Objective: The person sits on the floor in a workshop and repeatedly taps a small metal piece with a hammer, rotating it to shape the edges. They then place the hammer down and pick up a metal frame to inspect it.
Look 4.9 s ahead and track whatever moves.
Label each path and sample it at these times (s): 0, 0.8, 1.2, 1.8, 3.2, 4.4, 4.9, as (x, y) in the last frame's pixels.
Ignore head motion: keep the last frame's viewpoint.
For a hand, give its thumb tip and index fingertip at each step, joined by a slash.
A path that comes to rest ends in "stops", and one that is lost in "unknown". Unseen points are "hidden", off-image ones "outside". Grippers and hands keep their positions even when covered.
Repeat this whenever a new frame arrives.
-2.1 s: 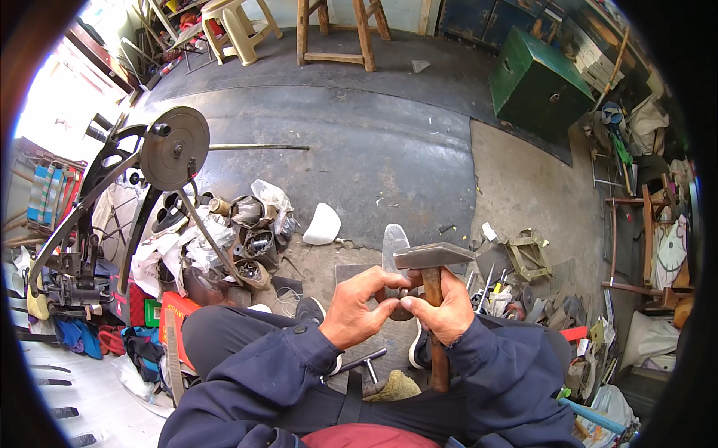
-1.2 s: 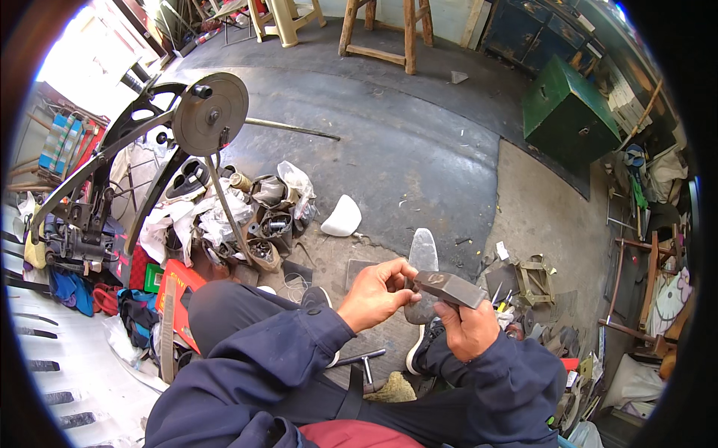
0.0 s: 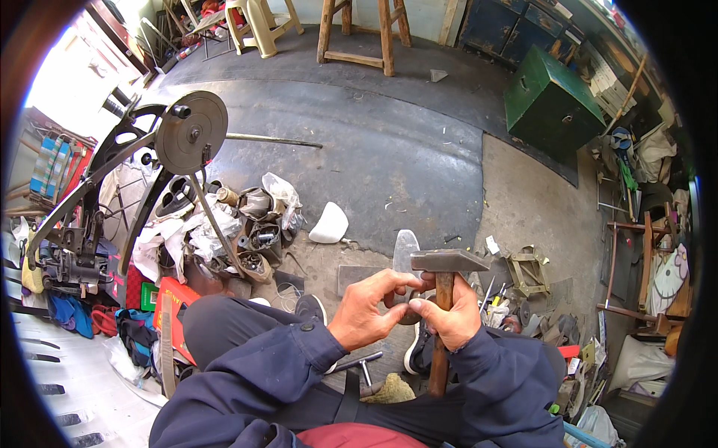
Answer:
small metal ring piece: (414, 296) (407, 292) (398, 287) (401, 288) (409, 298) (407, 290) (402, 288)
left hand: (406, 307)/(415, 287) (399, 302)/(406, 283) (405, 298)/(402, 281) (405, 299)/(401, 284) (402, 306)/(412, 286) (404, 301)/(408, 282) (403, 298)/(403, 280)
right hand: (414, 302)/(422, 276) (419, 298)/(423, 275) (427, 307)/(425, 290) (427, 307)/(423, 289) (410, 305)/(416, 284) (430, 285)/(426, 277) (428, 304)/(424, 280)

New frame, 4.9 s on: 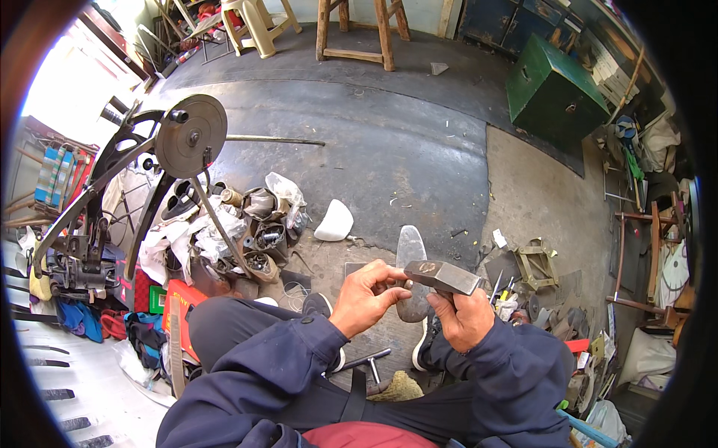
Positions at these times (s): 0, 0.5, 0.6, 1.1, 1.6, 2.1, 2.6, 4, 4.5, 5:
wooden-handled hammer: (445, 287) (433, 292) (438, 293) (457, 275) (447, 287) (445, 290) (446, 290) (445, 291) (446, 283) (441, 294)
small metal ring piece: (407, 284) (402, 284) (404, 284) (406, 282) (413, 296) (415, 294) (416, 295) (416, 296) (407, 282) (403, 282)
left hand: (408, 294)/(408, 277) (409, 292)/(409, 278) (409, 293)/(408, 280) (408, 292)/(413, 275) (413, 303)/(420, 287) (408, 301)/(415, 283) (409, 303)/(416, 285) (411, 307)/(418, 287) (407, 293)/(407, 273) (409, 292)/(406, 274)
right hand: (433, 301)/(428, 276) (426, 304)/(424, 285) (426, 304)/(426, 284) (437, 285)/(437, 270) (419, 298)/(425, 277) (417, 303)/(422, 279) (419, 301)/(424, 278) (420, 300)/(424, 279) (437, 297)/(433, 274) (427, 303)/(428, 286)

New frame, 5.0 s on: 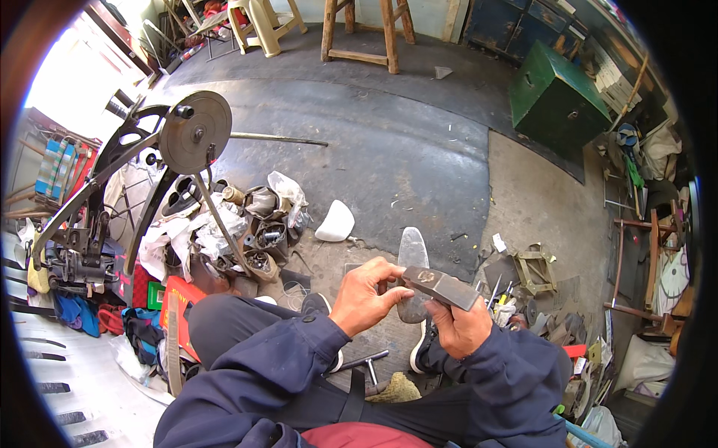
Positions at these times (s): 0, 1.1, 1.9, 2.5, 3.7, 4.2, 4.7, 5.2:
wooden-handled hammer: (442, 296) (445, 291) (436, 289) (459, 313) (494, 290) stops
small metal ring piece: (404, 283) (408, 285) (403, 283) (398, 266) (432, 272) (438, 276) (447, 290) (451, 290)
left hand: (409, 294)/(407, 276) (410, 295)/(410, 277) (411, 293)/(409, 277) (403, 276)/(401, 263) (430, 281)/(432, 265) (439, 289)/(441, 269) (443, 303)/(451, 277) (447, 300)/(455, 278)
right hand: (428, 305)/(429, 288) (431, 301)/(430, 280) (427, 304)/(425, 282) (446, 295)/(447, 296) (495, 296)/(502, 293) (485, 273)/(475, 262) (460, 284)/(448, 294) (466, 286)/(458, 289)

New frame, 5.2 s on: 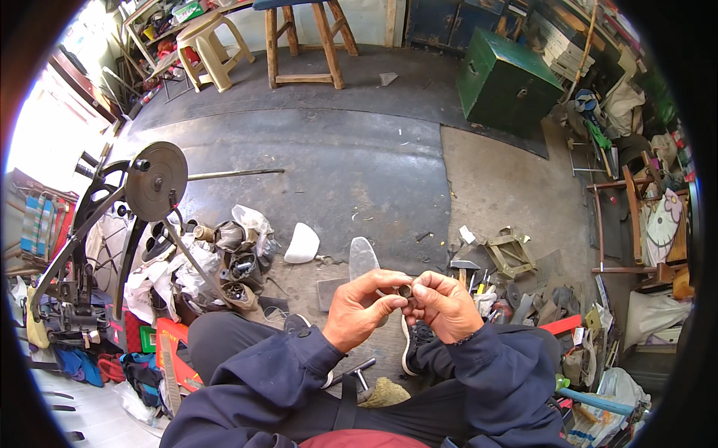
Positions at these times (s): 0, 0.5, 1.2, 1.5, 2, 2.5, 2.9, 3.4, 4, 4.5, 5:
small metal ring piece: (405, 291) (405, 290) (399, 290) (398, 289) (398, 288) (394, 288) (393, 291) stops
left hand: (402, 302)/(407, 279) (400, 303)/(403, 279) (395, 301)/(399, 279) (393, 301)/(393, 275) (393, 301)/(394, 291) (390, 302)/(389, 295) (392, 304)/(388, 300) (393, 303)/(385, 284) (394, 304)/(397, 280) (394, 306)/(394, 287) (395, 307)/(398, 287)
right hand: (420, 285)/(413, 290) (419, 282)/(414, 281) (407, 295)/(401, 281) (404, 298)/(399, 281) (401, 298)/(399, 281) (403, 291)/(397, 283) (402, 291)/(394, 285) (405, 287)/(393, 283) (405, 287)/(396, 285) (398, 295)/(389, 292) (401, 287)/(393, 297)

